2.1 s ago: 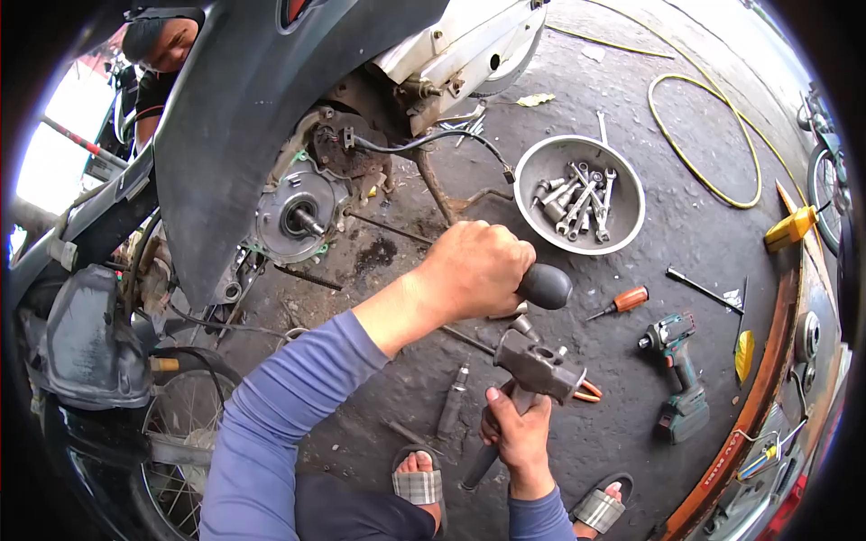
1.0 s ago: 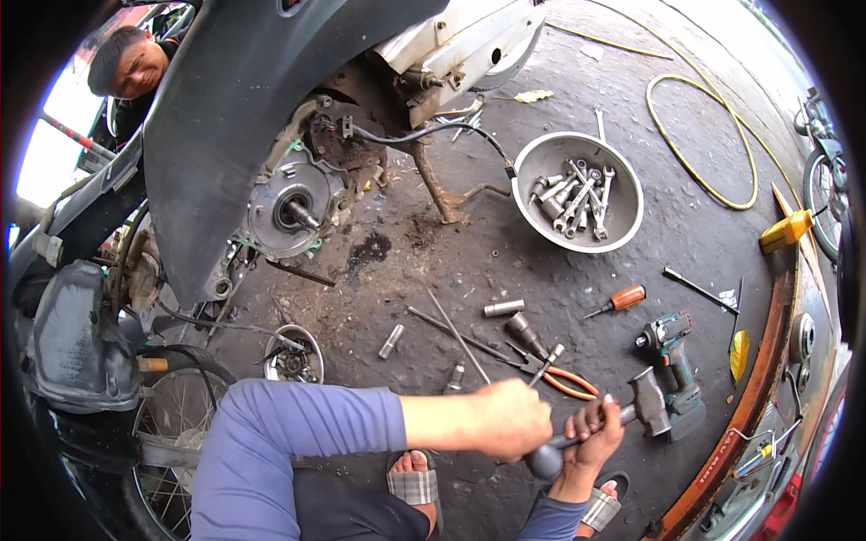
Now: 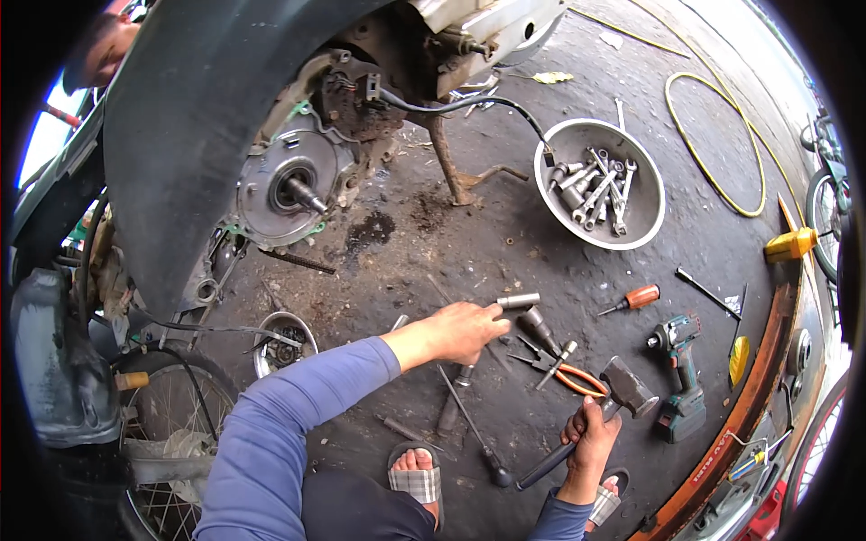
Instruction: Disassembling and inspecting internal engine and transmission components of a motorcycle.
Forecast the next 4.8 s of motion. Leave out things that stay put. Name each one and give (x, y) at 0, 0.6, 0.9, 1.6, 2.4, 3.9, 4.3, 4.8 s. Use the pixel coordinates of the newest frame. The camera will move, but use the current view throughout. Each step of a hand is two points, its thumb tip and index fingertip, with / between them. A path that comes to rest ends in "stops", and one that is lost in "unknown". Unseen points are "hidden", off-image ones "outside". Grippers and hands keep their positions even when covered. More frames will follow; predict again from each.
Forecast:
short steel sledgehammer: (604, 411) (580, 400) (516, 377) (537, 373) (555, 386) (544, 391) (574, 392) (505, 400)
long steel punch rod: (470, 322) (432, 244) (440, 244) (448, 245) (464, 244) (444, 241) (447, 241) (473, 255)
left hand: (479, 341)/(492, 329) (499, 247)/(459, 252) (498, 246)/(459, 252) (493, 244)/(458, 251) (509, 242)/(473, 250) (488, 238)/(454, 246) (487, 239)/(450, 245) (513, 244)/(478, 250)
right hand: (591, 396)/(590, 410) (569, 386)/(567, 385) (487, 361)/(495, 381) (504, 355)/(514, 372) (538, 365)/(538, 382) (518, 373)/(523, 390) (567, 366)/(563, 382) (486, 387)/(490, 402)

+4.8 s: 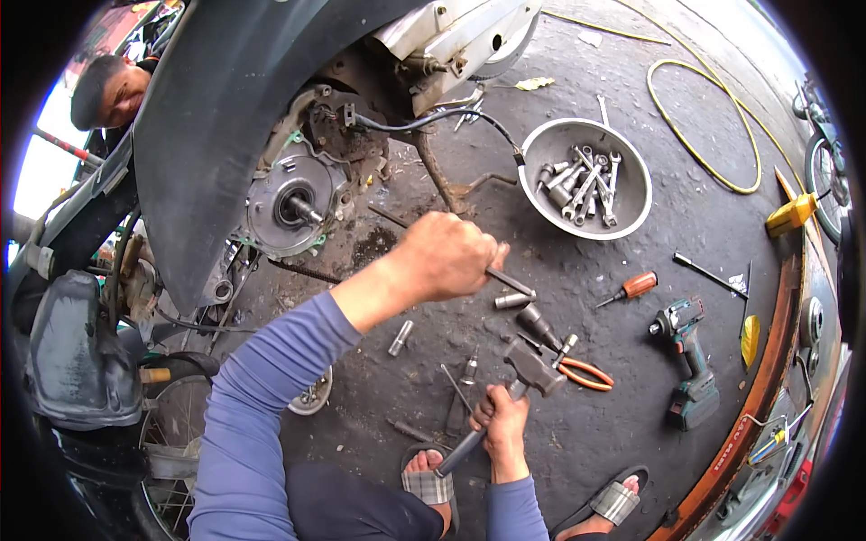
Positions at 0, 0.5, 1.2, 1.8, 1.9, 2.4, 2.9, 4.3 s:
short steel sledgehammer: (510, 396) (538, 379) (485, 352) (530, 379) (535, 372) (660, 418) (497, 416) (496, 349)
long steel punch rod: (452, 250) (426, 239) (431, 238) (426, 239) (426, 238) (425, 234) (427, 241) (410, 235)
left hand: (498, 242)/(467, 250) (478, 238)/(449, 249) (485, 235)/(456, 244) (477, 235)/(449, 246) (476, 234)/(448, 245) (479, 230)/(448, 242) (482, 239)/(455, 252) (452, 228)/(425, 239)
right hand: (491, 384)/(496, 398) (515, 368)/(522, 385) (481, 351)/(484, 370) (505, 369)/(510, 384) (507, 360)/(512, 376) (669, 389)/(655, 403) (479, 406)/(484, 418) (461, 330)/(473, 353)

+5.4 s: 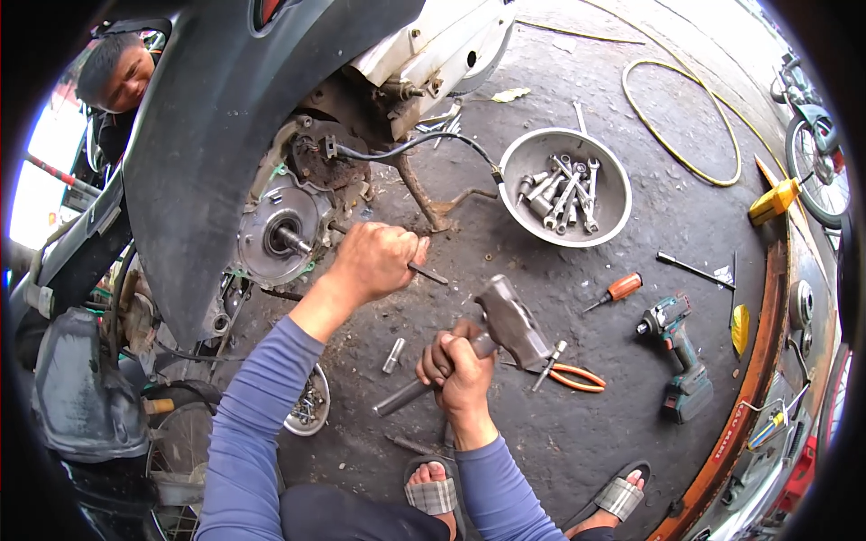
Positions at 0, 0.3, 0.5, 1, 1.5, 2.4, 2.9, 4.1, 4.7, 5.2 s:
short steel sledgehammer: (479, 348) (491, 353) (491, 359) (496, 364) (638, 332) (479, 332) (461, 340) (519, 351) (646, 408) (640, 422)
long steel punch rod: (384, 252) (390, 257) (392, 258) (396, 256) (421, 251) (398, 255) (384, 262) (412, 271) (604, 369) (604, 369)
left hand: (426, 241)/(403, 254) (427, 247)/(405, 258) (428, 250)/(404, 261) (433, 251)/(411, 261) (446, 253)/(422, 261) (432, 252)/(415, 258) (410, 251)/(391, 257) (461, 311)/(464, 291) (593, 409)/(603, 390) (576, 450)/(575, 442)
right hand: (444, 335)/(457, 352) (458, 341)/(470, 357) (459, 348)/(470, 363) (476, 358)/(481, 369) (611, 336)/(627, 343) (453, 328)/(463, 340) (432, 335)/(445, 344) (491, 345)/(500, 346) (633, 408)/(639, 413) (640, 420)/(656, 412)

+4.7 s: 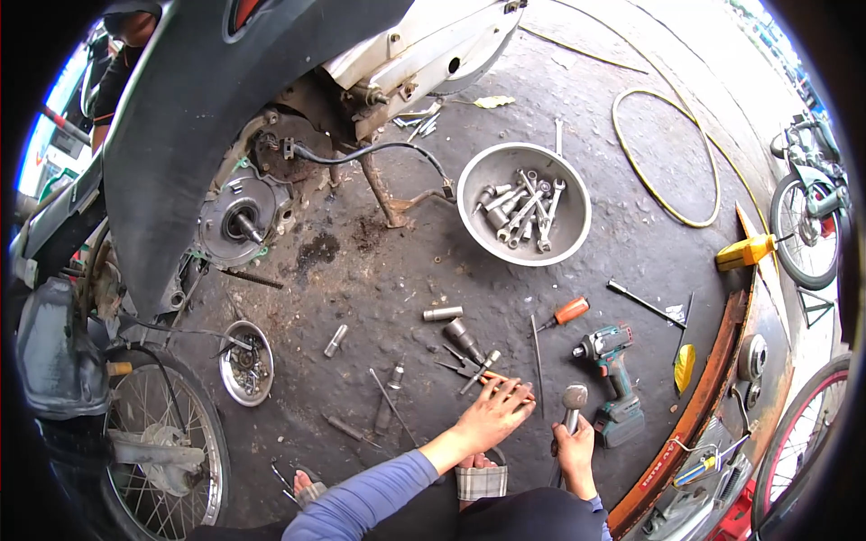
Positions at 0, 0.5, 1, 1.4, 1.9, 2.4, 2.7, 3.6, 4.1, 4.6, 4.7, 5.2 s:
short steel sledgehammer: (570, 426) (563, 438) (557, 442) (557, 442) (557, 442) (555, 445) (569, 439) (350, 328) (347, 326) (379, 371) (392, 385) (387, 393)
steel manual impact driver: (388, 400) (388, 400) (388, 400) (388, 400) (385, 406) (336, 380) (303, 302) (291, 291) (283, 288) (307, 269) (313, 267) (316, 273)
small metal driver bit: hidden hidden hidden hidden hidden (319, 330) (272, 245) hidden hidden hidden hidden hidden
left hand: (515, 420)/(526, 403) (493, 456)/(494, 448) (427, 519)/(431, 509) (321, 373)/(319, 370) (414, 411)/(385, 381) (359, 358)/(362, 360) (314, 258)/(324, 272) (291, 235)/(300, 257) (318, 302)/(316, 268) (347, 273)/(346, 265) stops
right hand: (557, 424)/(563, 430) (564, 436)/(581, 431) (458, 358)/(471, 345) (521, 332)/(534, 321) (438, 439)/(455, 427) (539, 437)/(566, 433) (564, 444)/(577, 443) (347, 297)/(349, 296) (332, 284)/(344, 300) (392, 317)/(398, 333) (408, 339)/(409, 352) (388, 352)/(382, 373)

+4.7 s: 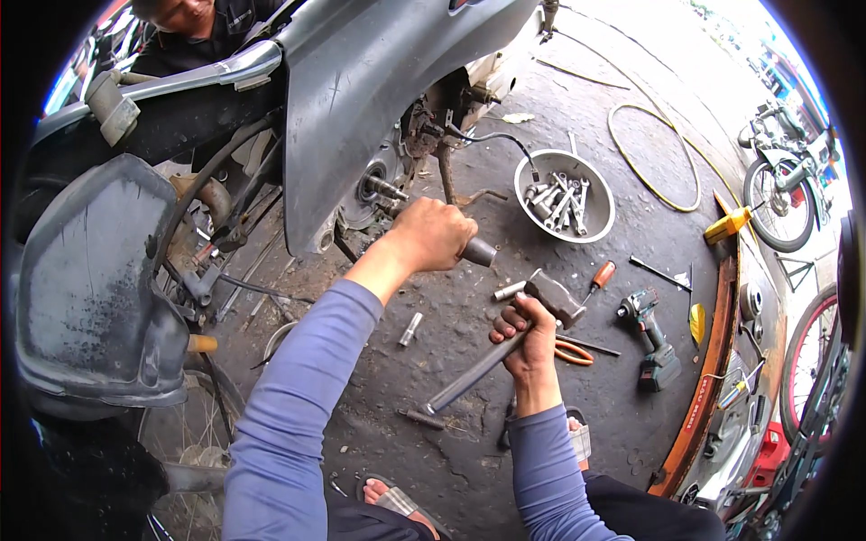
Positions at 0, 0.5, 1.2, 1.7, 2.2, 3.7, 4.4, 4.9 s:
short steel sledgehammer: (522, 329) (522, 334) (476, 351) (504, 267) (534, 338) (592, 385) (579, 394) (579, 394)
steel manual impact driver: (436, 233) (439, 238) (430, 234) (439, 232) (435, 238) (453, 355) (448, 367) (444, 366)
left hand: (451, 245)/(452, 236) (452, 246)/(452, 238) (446, 241)/(450, 235) (458, 247)/(460, 234) (445, 255)/(447, 244) (482, 373)/(480, 366) (475, 397)/(473, 388) (474, 391)/(471, 378)
right hand: (525, 291)/(523, 304) (510, 304)/(506, 324) (458, 328)/(461, 347) (506, 234)/(492, 256) (531, 310)/(534, 324) (593, 396)/(600, 383) (416, 237)/(419, 225) (382, 216)/(392, 213)

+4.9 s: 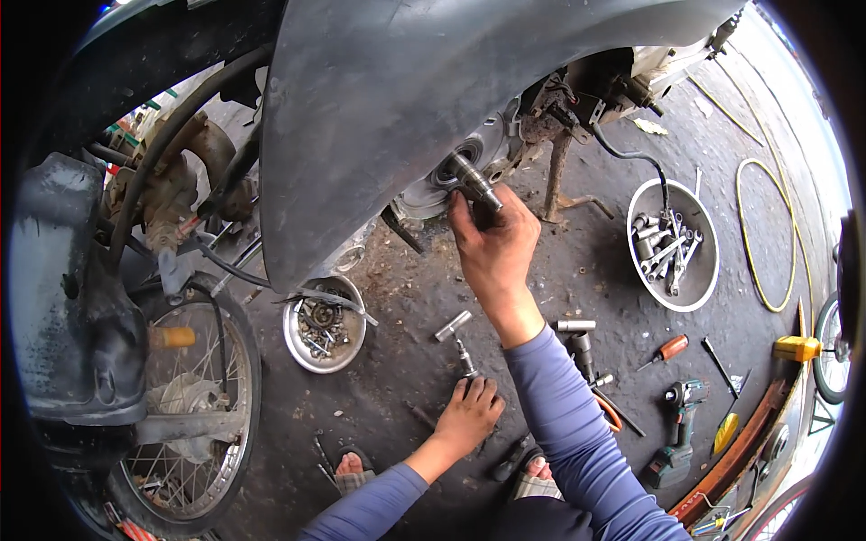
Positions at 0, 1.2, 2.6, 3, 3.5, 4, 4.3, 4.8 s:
steel manual impact driver: (472, 381) (497, 396) (603, 499) outside outside hidden hidden hidden
small metal driver bit: hidden (487, 368) (642, 420) outside outside hidden hidden hidden
left hand: (491, 412)/(494, 398) (493, 371)/(492, 367) (639, 429)/(643, 422) outside outside unknown
right hand: (463, 200)/(476, 201) (487, 395)/(498, 393) (603, 489)/(600, 486) outside outside unknown

